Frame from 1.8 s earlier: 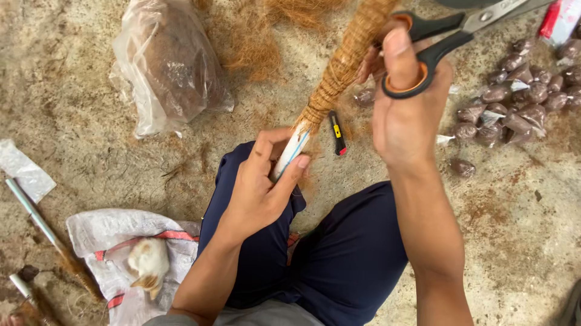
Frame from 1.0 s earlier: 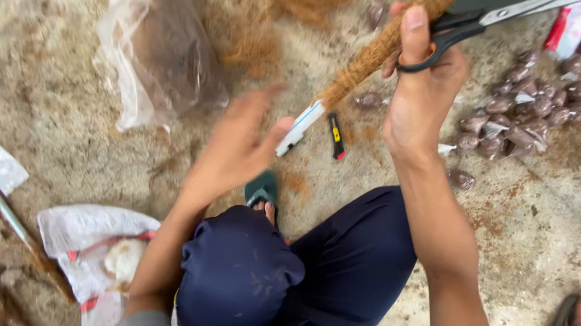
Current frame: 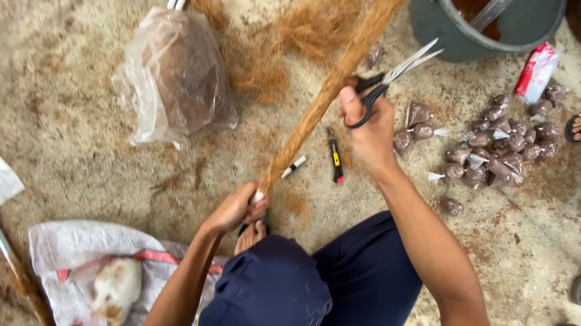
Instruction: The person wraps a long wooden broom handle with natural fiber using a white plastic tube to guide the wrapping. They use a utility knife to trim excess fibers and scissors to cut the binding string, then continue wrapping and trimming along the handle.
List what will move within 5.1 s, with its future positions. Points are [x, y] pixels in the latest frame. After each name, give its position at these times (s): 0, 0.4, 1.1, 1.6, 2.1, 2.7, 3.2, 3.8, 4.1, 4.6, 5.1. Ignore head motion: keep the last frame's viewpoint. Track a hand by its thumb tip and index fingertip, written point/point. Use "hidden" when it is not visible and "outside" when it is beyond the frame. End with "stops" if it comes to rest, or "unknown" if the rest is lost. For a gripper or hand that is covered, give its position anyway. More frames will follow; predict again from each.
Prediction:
fiber-wrapped white pole: [334, 83] [342, 75] [368, 122] [355, 125] [353, 123] [350, 127] [335, 96] [367, 106] [373, 109] [370, 106] [372, 103]
black and orange scissors: [385, 81] [375, 100] [498, 138] [502, 84] [401, 111] [502, 116] [382, 123] [426, 101] [436, 99] [430, 92] [431, 94]
left hand: [258, 178]/[253, 203] [265, 163]/[271, 166] [365, 141]/[371, 111] [360, 139]/[364, 112] [351, 130]/[362, 114] [354, 122]/[363, 106] [338, 87]/[348, 71] [351, 113]/[358, 96] [336, 105]/[338, 101] [363, 115]/[366, 74] [282, 55]/[284, 46]
right hand: [345, 88]/[343, 98] [331, 116]/[339, 115] [402, 137]/[415, 93] [470, 85]/[477, 96] [380, 111]/[432, 102] [440, 106]/[439, 104] [351, 124]/[364, 116] [364, 115]/[361, 114] [376, 116]/[365, 110] [384, 120]/[364, 105] [379, 115]/[362, 108]

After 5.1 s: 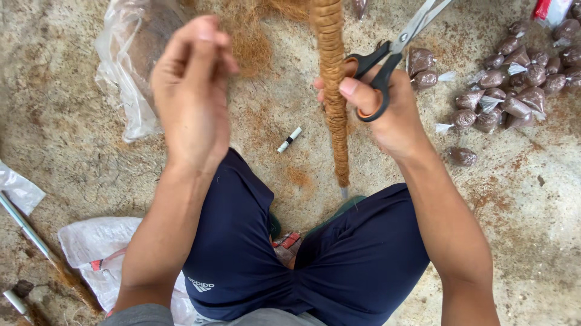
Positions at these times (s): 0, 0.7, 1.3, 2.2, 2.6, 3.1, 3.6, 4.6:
fiber-wrapped white pole: [333, 72] [273, 60] [247, 60] [294, 95] [300, 103] [262, 104] [273, 93] [279, 99]
black and orange scissors: [397, 48] [363, 98] [332, 53] [307, 56] [313, 35] [344, 103] [323, 134] [324, 142]
left hand: [218, 40]/[219, 29] [277, 82]/[266, 60] [213, 46]/[219, 33] [236, 58]/[241, 67] [276, 77]/[299, 66] [263, 78]/[264, 62] [282, 105]/[263, 88] [292, 112]/[267, 100]
right hand: [341, 85]/[327, 80] [296, 103]/[306, 77] [318, 78]/[330, 82] [283, 47]/[276, 51] [300, 19]/[288, 31] [328, 122]/[355, 98] [326, 153]/[349, 114] [343, 136]/[370, 127]

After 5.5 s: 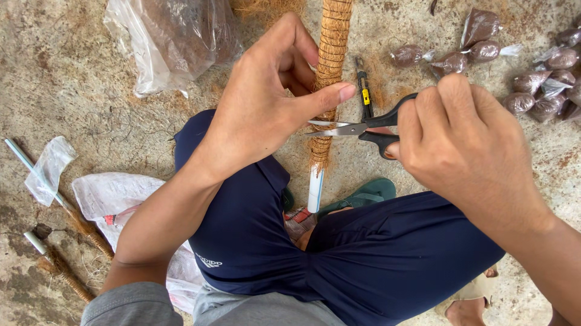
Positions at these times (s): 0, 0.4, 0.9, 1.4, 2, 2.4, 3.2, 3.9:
fiber-wrapped white pole: [330, 72] [334, 76] [331, 79] [329, 81] [329, 80] [324, 65] [328, 53] [347, 62]
black and orange scissors: [361, 129] [364, 131] [374, 139] [388, 136] [383, 132] [433, 98] [404, 134] [385, 158]
left hand: [347, 88]/[308, 71] [353, 97]/[311, 74] [352, 94]/[314, 74] [350, 90]/[313, 66] [347, 90]/[315, 68] [337, 74]/[306, 59] [334, 70]/[347, 12] [349, 80]/[368, 12]
right hand: [406, 144]/[440, 118] [422, 139]/[454, 122] [428, 140]/[471, 122] [428, 145]/[449, 117] [423, 139]/[451, 116] [415, 124]/[450, 114] [407, 159]/[411, 148] [388, 125]/[382, 109]

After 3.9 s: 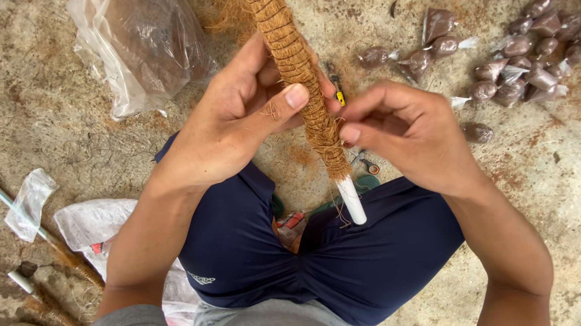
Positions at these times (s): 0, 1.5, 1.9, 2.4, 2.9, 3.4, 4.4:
fiber-wrapped white pole: [300, 77] [275, 68] [284, 74] [285, 82] [279, 83] [276, 78] [238, 73]
left hand: [302, 94]/[312, 30] [290, 76]/[282, 27] [297, 85]/[283, 61] [306, 90]/[272, 67] [294, 78]/[270, 43] [248, 53]/[247, 30] [229, 54]/[216, 34]
right hand: [351, 128]/[344, 114] [353, 103]/[335, 89] [316, 126]/[317, 115] [316, 124]/[308, 111] [315, 139]/[323, 130] [322, 118]/[308, 117] [335, 123]/[323, 124]

